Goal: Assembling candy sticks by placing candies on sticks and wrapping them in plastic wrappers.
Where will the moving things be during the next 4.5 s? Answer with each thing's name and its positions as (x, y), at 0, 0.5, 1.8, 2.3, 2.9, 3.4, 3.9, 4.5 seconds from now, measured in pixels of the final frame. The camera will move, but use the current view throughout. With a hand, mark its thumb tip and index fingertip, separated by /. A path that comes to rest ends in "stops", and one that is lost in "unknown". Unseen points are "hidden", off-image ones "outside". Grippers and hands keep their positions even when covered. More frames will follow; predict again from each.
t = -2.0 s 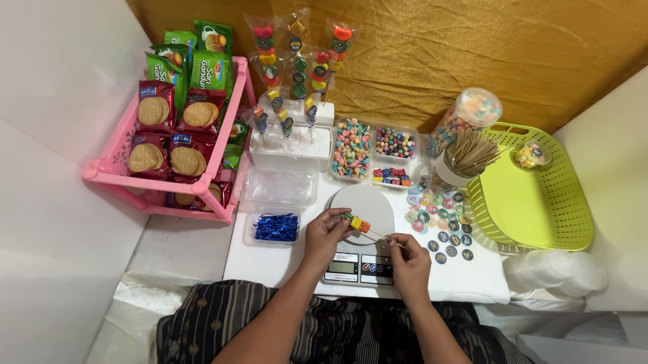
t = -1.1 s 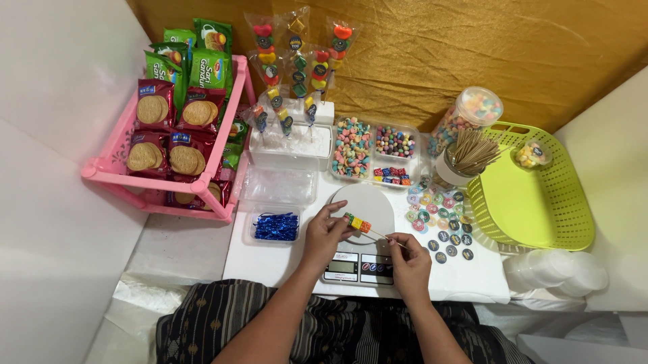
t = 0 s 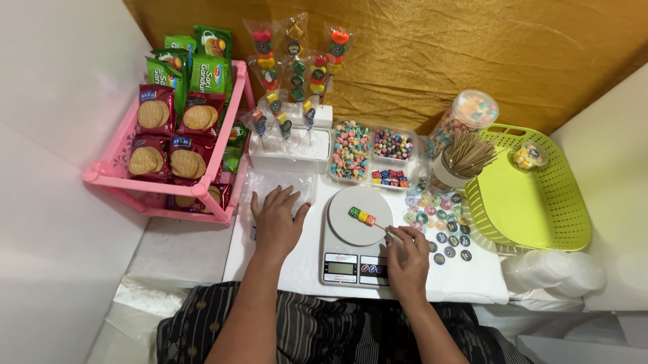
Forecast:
clear plastic wrapper: hidden hidden (378, 242) (365, 232) (363, 235) (365, 235) (369, 236) (366, 229)
left hand: (308, 205)/(299, 196) (305, 209)/(303, 195) (389, 262)/(393, 235) (353, 231)/(353, 220) (360, 230)/(357, 226) (367, 234)/(361, 230) (357, 229)/(356, 220) (348, 219)/(344, 216)
right hand: (389, 245)/(389, 229) (389, 245)/(388, 231) (408, 239)/(401, 228) (386, 245)/(387, 228) (385, 243)/(382, 243) (391, 243)/(391, 240) (397, 238)/(392, 244) (394, 242)/(388, 236)

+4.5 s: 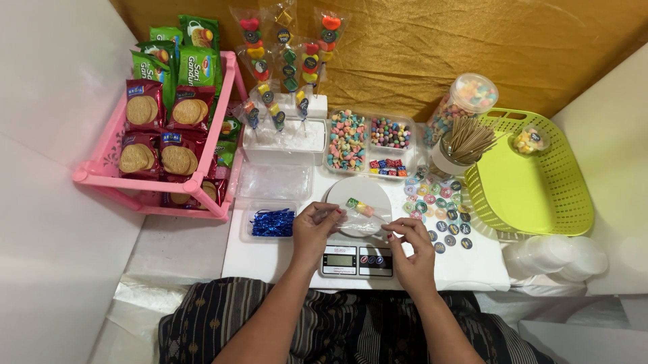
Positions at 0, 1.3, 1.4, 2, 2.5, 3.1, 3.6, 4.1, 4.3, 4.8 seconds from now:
skewer with green, yellow and orange candies: (368, 211) (366, 211) (367, 212) (368, 212) (361, 217) (352, 218) (349, 220) (349, 222) (350, 222) (355, 215)
clear plastic wrapper: (360, 221) (342, 204) (342, 204) (344, 204) (353, 216) (359, 221) (358, 224) (358, 227) (358, 227) (360, 218)
left hand: (341, 211)/(338, 208) (318, 202)/(314, 195) (315, 200)/(311, 194) (310, 199)/(306, 193) (330, 209)/(327, 196) (339, 219)/(336, 201) (342, 221)/(340, 204) (346, 224)/(345, 206) (348, 224)/(345, 206) (338, 217)/(329, 191)

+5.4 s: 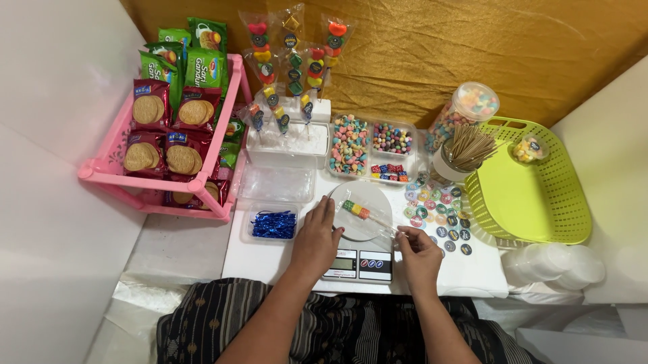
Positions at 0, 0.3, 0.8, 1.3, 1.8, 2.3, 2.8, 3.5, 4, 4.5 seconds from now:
blue twist tie: hidden hidden hidden hidden hidden (378, 239) (371, 242) (383, 249) (352, 232) (350, 233)
left hand: (340, 229)/(333, 201) (330, 219)/(323, 209) (273, 225)/(276, 218) (273, 222)/(277, 220) (303, 216)/(306, 202) (363, 244)/(369, 233) (361, 250)/(362, 247) (370, 259)/(372, 262) (335, 236)/(338, 238) (330, 236)/(334, 237)
right hand: (398, 236)/(399, 229) (403, 237)/(402, 231) (412, 233)/(408, 228) (414, 233)/(411, 227) (416, 237)/(420, 223) (373, 248)/(371, 245) (380, 243)/(375, 241) (397, 241)/(386, 236) (411, 227)/(413, 214) (408, 241)/(405, 226)

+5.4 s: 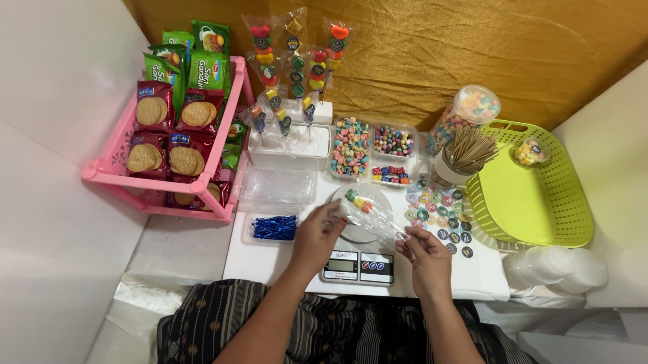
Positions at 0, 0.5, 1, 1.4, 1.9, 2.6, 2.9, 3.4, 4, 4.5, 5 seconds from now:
skewer with green, yellow and orange candies: (367, 207) (346, 218) (355, 226) (361, 231) (360, 230) (360, 231) (362, 232) (356, 228) (358, 230) (359, 232) (362, 235)
clear plastic wrapper: (370, 213) (355, 224) (362, 232) stops
left hand: (348, 218)/(340, 203) (340, 221)/(340, 211) (352, 229)/(349, 217) (357, 234)/(355, 222) (355, 234)/(353, 220) (360, 233)/(356, 220) (360, 235)/(356, 220) (355, 230)/(351, 216) (356, 232)/(351, 215) (360, 234)/(356, 219) (360, 238)/(358, 223)
right hand: (405, 237)/(407, 229) (390, 245)/(389, 237) (391, 243)/(396, 226) (378, 250)/(383, 232) (377, 251)/(378, 239) (379, 250)/(382, 240) (383, 248)/(382, 240) (412, 238)/(397, 245) (370, 255)/(371, 236) (367, 256)/(367, 248) (366, 257)/(365, 251)

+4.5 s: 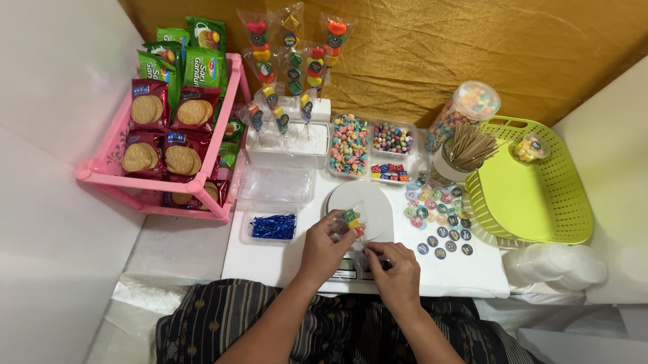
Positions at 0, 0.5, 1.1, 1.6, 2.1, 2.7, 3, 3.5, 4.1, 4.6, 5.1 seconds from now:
skewer with green, yellow and orange candies: (358, 231) (361, 234) (386, 222) (377, 225) (376, 224) (379, 227) (379, 229) (394, 253) (377, 227) (382, 233) (380, 231)
clear plastic wrapper: (359, 236) (361, 236) (384, 227) (375, 229) (375, 228) (377, 229) (377, 231) (391, 253) (374, 228) (380, 234) (378, 233)
left hand: (360, 233)/(356, 218) (360, 237)/(358, 221) (370, 245)/(366, 235) (369, 242)/(372, 238) (370, 245)/(371, 236) (370, 244)/(372, 238) (368, 246)/(369, 243) (376, 262)/(378, 258) (365, 244)/(367, 238) (369, 248)/(371, 244) (367, 246)/(367, 239)
right hand: (367, 255)/(367, 247) (366, 256)/(365, 249) (385, 244)/(385, 242) (379, 249)/(379, 237) (378, 247)/(379, 238) (376, 248)/(377, 243) (388, 246)/(387, 242) (415, 235)/(409, 235) (377, 247)/(375, 238) (377, 248)/(384, 248) (378, 250)/(382, 241)

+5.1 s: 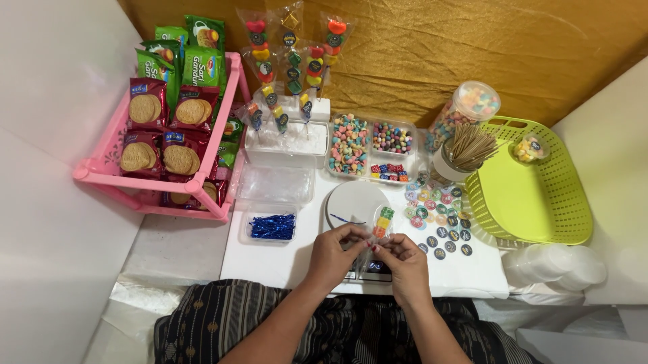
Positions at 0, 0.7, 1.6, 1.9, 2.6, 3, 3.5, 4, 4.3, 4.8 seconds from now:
skewer with green, yellow and orange candies: (380, 232) (381, 236) (383, 243) (386, 250) (382, 237) (385, 238) (354, 211) (359, 215) (371, 226) (371, 224)
clear plastic wrapper: (378, 234) (380, 237) (382, 242) (384, 250) (382, 235) (384, 236) (354, 211) (359, 215) (370, 226) (370, 225)
blue twist tie: (346, 220) (346, 220) (346, 220) (346, 220) (346, 220) (346, 220) (346, 220) (356, 237) (364, 241) (366, 240)
left hand: (367, 247)/(367, 239) (367, 252)/(370, 241) (361, 251)/(371, 244) (367, 259)/(376, 246) (366, 250)/(368, 234) (369, 252)/(373, 233) (346, 227)/(341, 206) (348, 230)/(341, 202) (361, 241)/(358, 215) (360, 241)/(355, 236)
right hand: (377, 250)/(382, 242) (377, 251)/(380, 246) (401, 241)/(397, 231) (403, 240)/(401, 231) (408, 229)/(406, 221) (408, 230)/(408, 229) (367, 239)/(365, 219) (364, 241)/(362, 242) (366, 245)/(365, 241) (369, 245)/(367, 245)

